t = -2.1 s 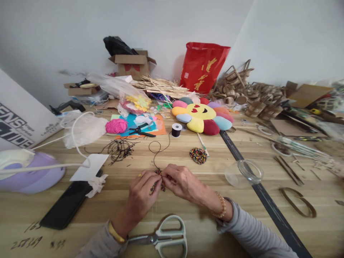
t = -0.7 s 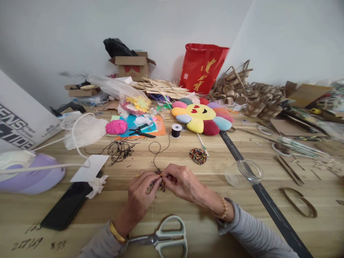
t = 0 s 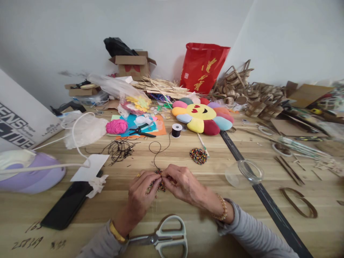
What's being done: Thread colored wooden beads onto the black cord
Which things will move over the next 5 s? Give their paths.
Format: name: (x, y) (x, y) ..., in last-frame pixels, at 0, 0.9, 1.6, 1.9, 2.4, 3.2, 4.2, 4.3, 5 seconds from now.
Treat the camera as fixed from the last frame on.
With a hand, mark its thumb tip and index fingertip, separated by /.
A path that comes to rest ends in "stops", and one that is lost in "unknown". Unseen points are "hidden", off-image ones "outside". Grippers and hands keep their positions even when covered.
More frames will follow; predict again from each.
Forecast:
multicolored bead bracelet: (157, 181) (160, 180) (160, 181) (160, 181) (160, 181) (162, 189) (160, 180) (160, 180) (156, 178)
left hand: (159, 177)/(162, 179) (162, 177)/(159, 184) (161, 177)/(159, 181) (163, 177)/(160, 181) (163, 178)/(160, 180) (165, 178)/(161, 179) (161, 176)/(158, 180) (160, 176)/(158, 179) (151, 167)/(148, 168)
right hand: (165, 178)/(164, 182) (164, 177)/(163, 179) (165, 177)/(162, 180) (164, 178)/(162, 180) (164, 178)/(164, 182) (165, 175)/(164, 181) (163, 180)/(161, 183) (163, 180)/(162, 185) (168, 175)/(171, 183)

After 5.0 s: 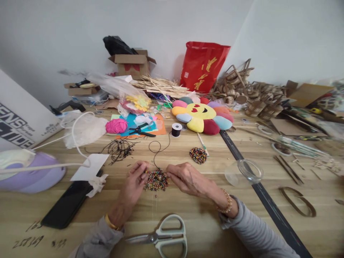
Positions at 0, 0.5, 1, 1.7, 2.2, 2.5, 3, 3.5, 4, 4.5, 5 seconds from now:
left hand: (150, 166)/(147, 167) (161, 173)/(163, 172) (163, 176)/(162, 181) (161, 174)/(158, 177) (163, 175)/(157, 177) (163, 175)/(158, 177) (162, 174)/(159, 178) (163, 175)/(161, 176) (164, 181)/(164, 181) (160, 182)/(159, 183) (163, 179)/(163, 178)
right hand: (167, 175)/(171, 182) (165, 170)/(164, 175) (164, 172)/(162, 176) (160, 180)/(162, 179) (162, 177)/(163, 180) (163, 177)/(164, 181) (163, 178)/(162, 181) (166, 173)/(159, 173) (165, 175)/(160, 177) (164, 177)/(165, 182) (167, 171)/(167, 177)

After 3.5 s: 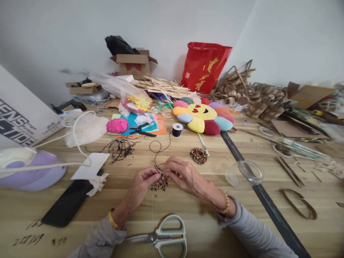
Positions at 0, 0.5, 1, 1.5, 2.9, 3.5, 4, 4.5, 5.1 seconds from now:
multicolored bead bracelet: (161, 178) (162, 180) (161, 179) (163, 179) (159, 180) (158, 179) (158, 180) (152, 168) (151, 166)
left hand: (163, 175)/(162, 176) (165, 181)/(164, 181) (160, 182)/(160, 183) (163, 179)/(163, 178) (162, 175)/(161, 173) (163, 171)/(158, 178) (162, 171)/(159, 178) (155, 170)/(153, 165) (152, 164)/(149, 165)
right hand: (166, 174)/(160, 173) (166, 175)/(161, 177) (165, 177)/(166, 182) (167, 171)/(167, 177) (161, 180)/(164, 178) (162, 177)/(163, 179) (163, 178)/(163, 183) (170, 230)/(168, 222) (168, 243)/(157, 229)

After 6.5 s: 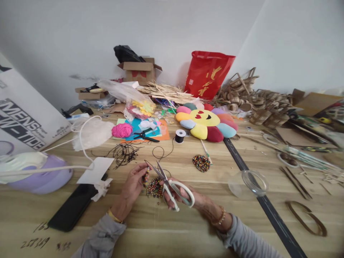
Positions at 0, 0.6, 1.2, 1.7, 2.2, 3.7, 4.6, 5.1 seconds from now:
white-handled scissors: (169, 186) (167, 186) (168, 185) (168, 185) (167, 186) (170, 177) stops
left hand: (151, 170)/(149, 166) (152, 170)/(150, 166) (152, 169)/(149, 166) (150, 168)/(149, 166) (153, 170)/(151, 165) (155, 170)/(155, 168) (154, 169)/(154, 167) (157, 172)/(157, 171)
right hand: (183, 193)/(164, 191) (175, 191)/(162, 191) (170, 188)/(165, 189) (169, 188)/(164, 191) (170, 191)/(165, 191) (171, 183)/(168, 171) stops

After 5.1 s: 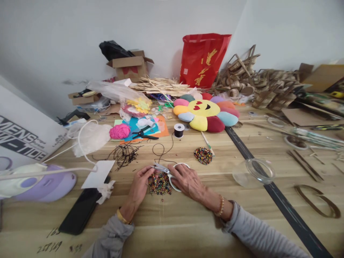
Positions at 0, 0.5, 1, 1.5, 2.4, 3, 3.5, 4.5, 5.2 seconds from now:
multicolored bead bracelet: (153, 175) (153, 176) (154, 176) (153, 174) (155, 174) (155, 174) (151, 172) (169, 174) (204, 156)
left hand: (157, 170)/(157, 169) (157, 170)/(158, 170) (158, 170)/(158, 170) (155, 168)/(156, 166) (158, 170)/(158, 171) (158, 170)/(158, 170) (152, 166)/(153, 166) (166, 178)/(165, 170) (160, 174)/(162, 172)
right hand: (171, 179)/(168, 169) (171, 179)/(167, 170) (171, 180)/(166, 170) (173, 180)/(167, 169) (169, 188)/(165, 177) (172, 182)/(164, 177) (176, 175)/(173, 170) (174, 171)/(173, 171) (206, 150)/(206, 153)

